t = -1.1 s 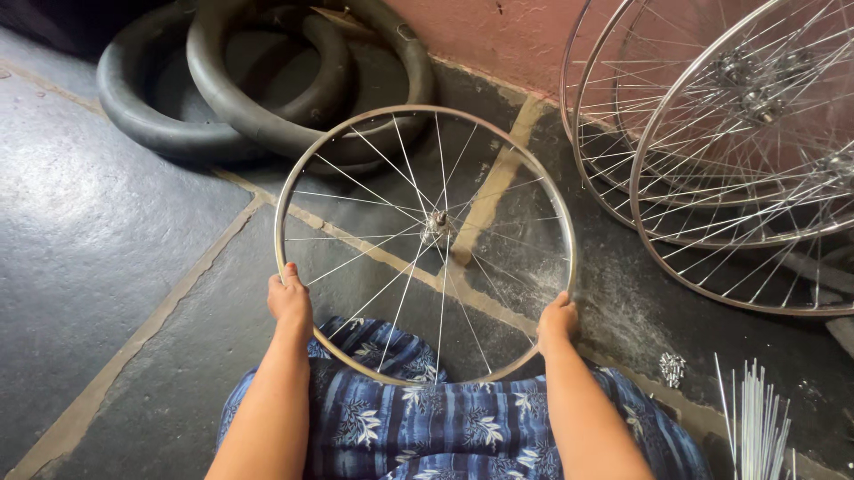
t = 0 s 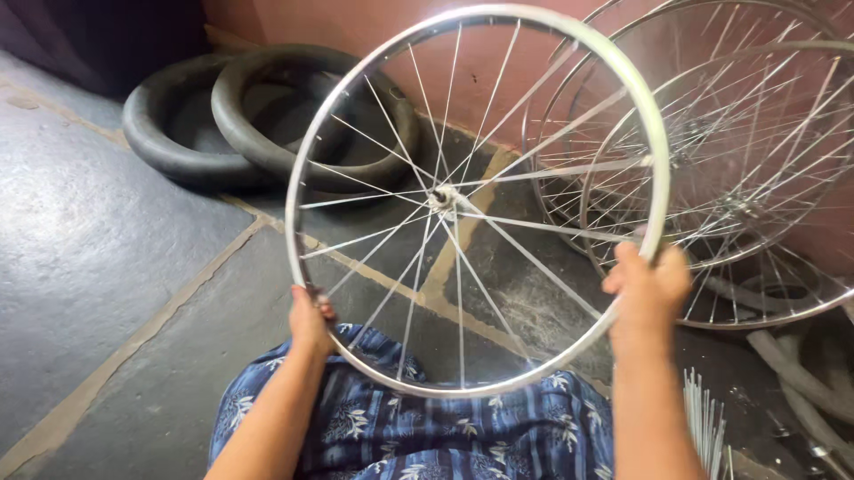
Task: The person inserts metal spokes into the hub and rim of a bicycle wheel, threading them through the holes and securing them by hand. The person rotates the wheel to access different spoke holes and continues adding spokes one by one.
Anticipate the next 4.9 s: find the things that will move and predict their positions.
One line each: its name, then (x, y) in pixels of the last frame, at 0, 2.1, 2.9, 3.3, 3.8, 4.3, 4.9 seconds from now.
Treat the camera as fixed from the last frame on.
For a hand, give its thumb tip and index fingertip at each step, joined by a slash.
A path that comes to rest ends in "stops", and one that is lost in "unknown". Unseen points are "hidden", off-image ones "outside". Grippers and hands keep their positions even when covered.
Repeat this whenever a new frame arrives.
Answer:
partly laced bicycle wheel: (464, 201) hidden (458, 238) (467, 232) (463, 229) (475, 242) (449, 247)
bundle of metal spokes: (702, 427) (679, 426) (678, 424) (679, 427) (724, 412) stops
right hand: (623, 245)/(637, 233) (627, 435)/(708, 466) (655, 435)/(660, 446) (669, 449)/(671, 455) (664, 383)/(668, 377) (501, 268)/(511, 263) (486, 283)/(499, 275)

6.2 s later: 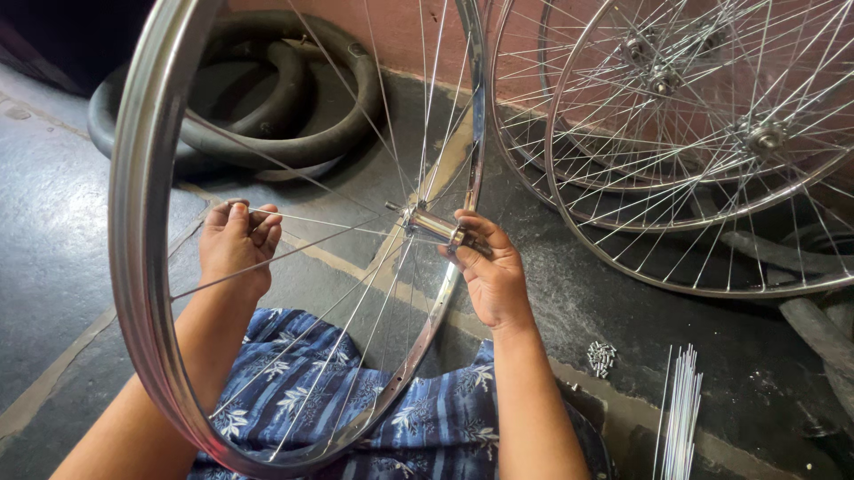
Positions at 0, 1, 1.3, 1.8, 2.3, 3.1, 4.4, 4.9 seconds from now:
partly laced bicycle wheel: (394, 217) (398, 219) (397, 219) (410, 214) (411, 206) hidden hidden hidden
single metal spoke: (354, 228) (478, 251) (522, 272) (589, 276) hidden hidden hidden hidden
single metal spoke: hidden hidden hidden hidden hidden (696, 288) (574, 246) (569, 245)
left hand: (237, 204)/(239, 203) (350, 262)/(356, 214) (152, 213)/(196, 154) (267, 268)/(195, 101) (287, 226)/(267, 95) unknown
right hand: (459, 248)/(463, 221) (452, 255)/(460, 223) (460, 251)/(471, 225) (531, 254)/(540, 246) (667, 453)/(714, 461) (684, 412)/(692, 385) (650, 276)/(631, 270) (638, 275)/(619, 267)

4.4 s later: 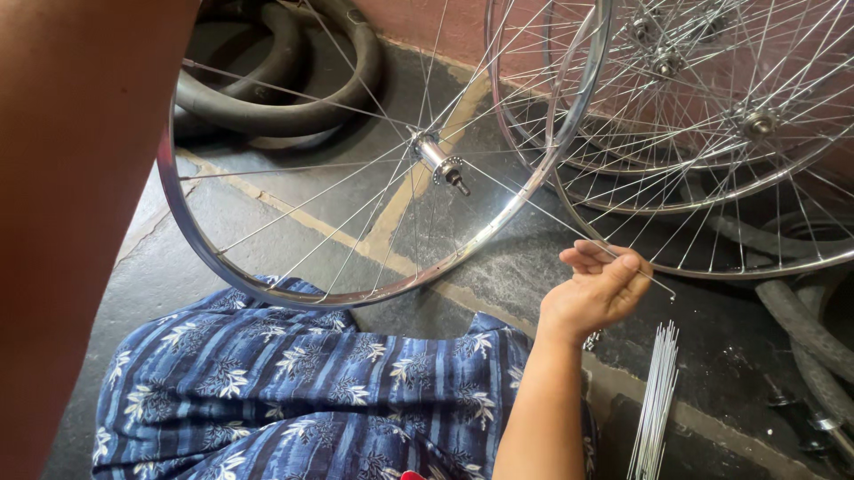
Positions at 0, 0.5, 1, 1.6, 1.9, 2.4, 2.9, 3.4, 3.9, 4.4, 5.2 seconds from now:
partly laced bicycle wheel: hidden hidden (407, 150) (398, 171) (417, 173) (413, 176) (412, 178) (405, 174) (405, 174) (407, 173) (442, 176)
single metal spoke: (567, 227) (562, 225) (494, 221) (441, 168) (463, 180) (441, 188) (366, 129) (400, 112) (407, 114) hidden hidden
right hand: (638, 257)/(620, 250) (626, 256)/(609, 248) (543, 249)/(534, 243) (440, 173)/(475, 155) (455, 189)/(487, 171) (450, 199)/(482, 181) (448, 204)/(473, 189) (432, 196)/(452, 184) (435, 201)/(452, 190) (457, 183)/(460, 177) (456, 225)/(452, 221)

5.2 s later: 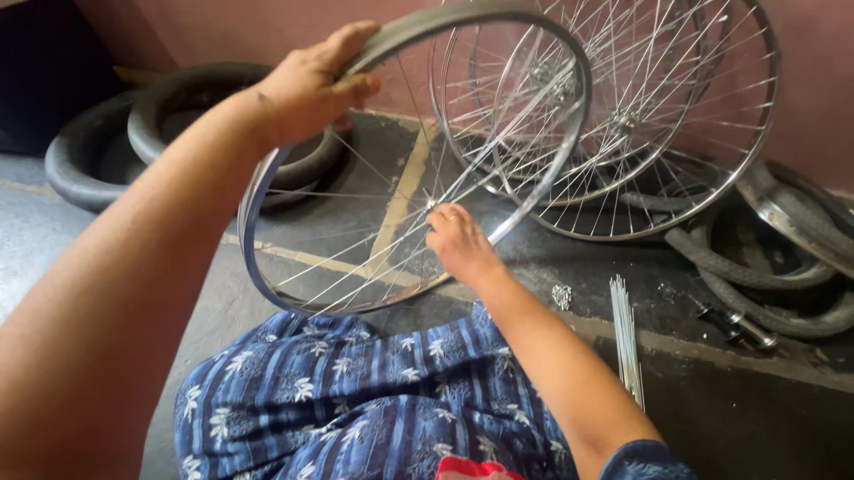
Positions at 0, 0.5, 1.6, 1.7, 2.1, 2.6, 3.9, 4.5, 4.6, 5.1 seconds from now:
partly laced bicycle wheel: (424, 197) (431, 202) (444, 194) (444, 196) (455, 193) (459, 201) (434, 196) (407, 202) (412, 203) (404, 197)
single metal spoke: hidden hidden (489, 190) (493, 184) (507, 175) (482, 172) hidden hidden hidden hidden
left hand: (373, 86)/(372, 27) (359, 71)/(360, 55) (405, 60)/(402, 61) (413, 63)/(409, 53) (450, 64)/(454, 18) (443, 60)/(454, 56) (414, 69)/(411, 86) (316, 214)/(350, 154) (290, 249)/(326, 179) (269, 274)/(287, 210)
right hand: (437, 241)/(433, 239) (441, 207)/(432, 205) (458, 175)/(446, 171) (458, 176)/(451, 176) (463, 183)/(467, 181) (469, 176)/(475, 178) (470, 189)/(464, 181) (426, 209)/(418, 194) (426, 218)/(422, 200) (542, 267)/(549, 255)

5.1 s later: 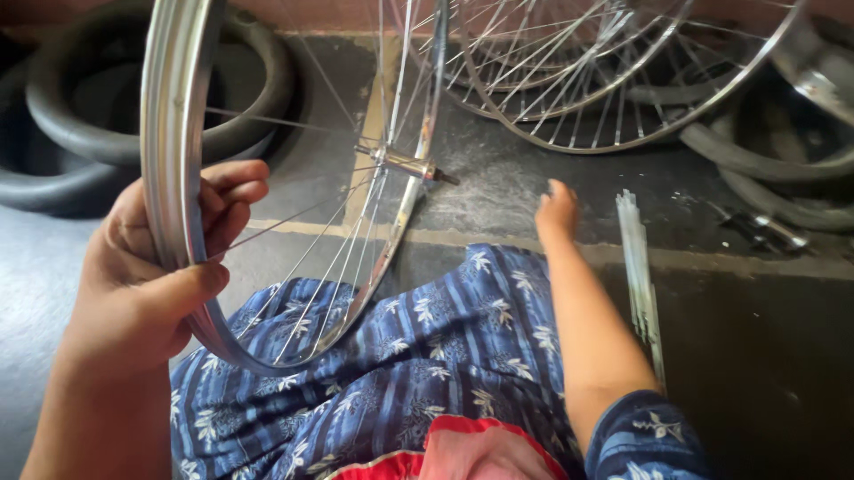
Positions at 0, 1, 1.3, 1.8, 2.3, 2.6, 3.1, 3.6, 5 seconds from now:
partly laced bicycle wheel: (360, 153) (374, 139) (378, 141) (402, 137) (411, 134) (402, 142) (372, 157) (377, 154) (367, 156)
small spoke nipple: hidden hidden (535, 213) hidden hidden hidden hidden (478, 209) (450, 208)
left hand: (217, 275)/(217, 197) (309, 268)/(327, 149) (359, 251)/(364, 164) (463, 232)/(462, 172) (472, 202)/(477, 196) (464, 202)/(457, 206) (442, 209)/(455, 200) (450, 200)/(462, 191) (446, 199)/(463, 189)
right hand: (543, 191)/(549, 176) (581, 209)/(587, 213) (536, 210)/(535, 208) (443, 334)/(442, 325) (438, 339)/(435, 331) (436, 356)/(434, 344) (489, 320)/(482, 311) (488, 213)/(488, 202) (467, 238)/(450, 209)

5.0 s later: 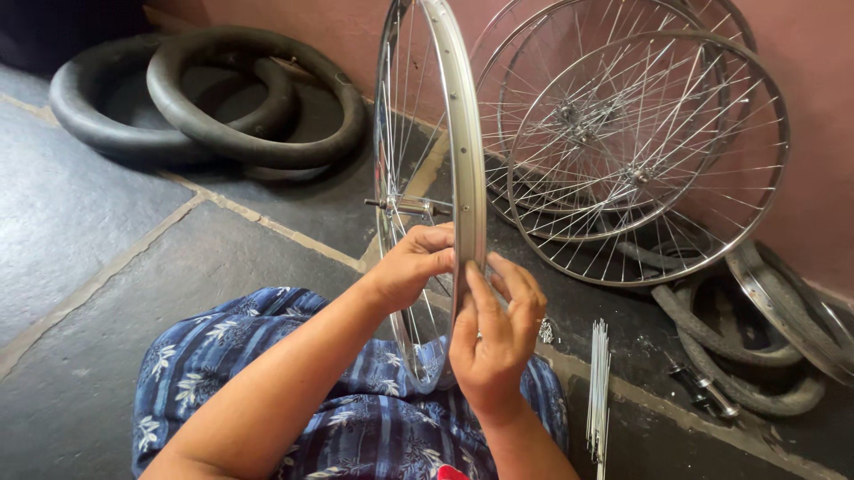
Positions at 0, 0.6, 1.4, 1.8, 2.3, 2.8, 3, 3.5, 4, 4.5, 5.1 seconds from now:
partly laced bicycle wheel: (416, 204) (418, 206) (416, 205) (409, 205) (392, 194) (369, 189) (369, 188) (385, 196) (400, 195) (393, 191) (380, 188)
single metal spoke: hidden hidden hidden hidden hidden hidden hidden hidden hidden (605, 400) (612, 266)
left hand: (463, 261)/(478, 259) (458, 264)/(472, 260) (452, 261)/(463, 262) (448, 255)/(461, 262) (402, 240)/(381, 184) (324, 272)/(324, 189) (285, 281)/(285, 187) (297, 281)/(304, 181) (298, 243)/(306, 160) (255, 232)/(260, 161) (223, 239)/(227, 159)
right hand: (474, 297)/(471, 267) (440, 362)/(472, 323) (431, 360)/(461, 331) (425, 361)/(455, 331) (348, 352)/(369, 296) (326, 376)/(323, 338) (460, 344)/(467, 321) (585, 423)/(599, 431) (627, 427)/(623, 433) (605, 432)/(603, 441) (639, 334)/(642, 326)

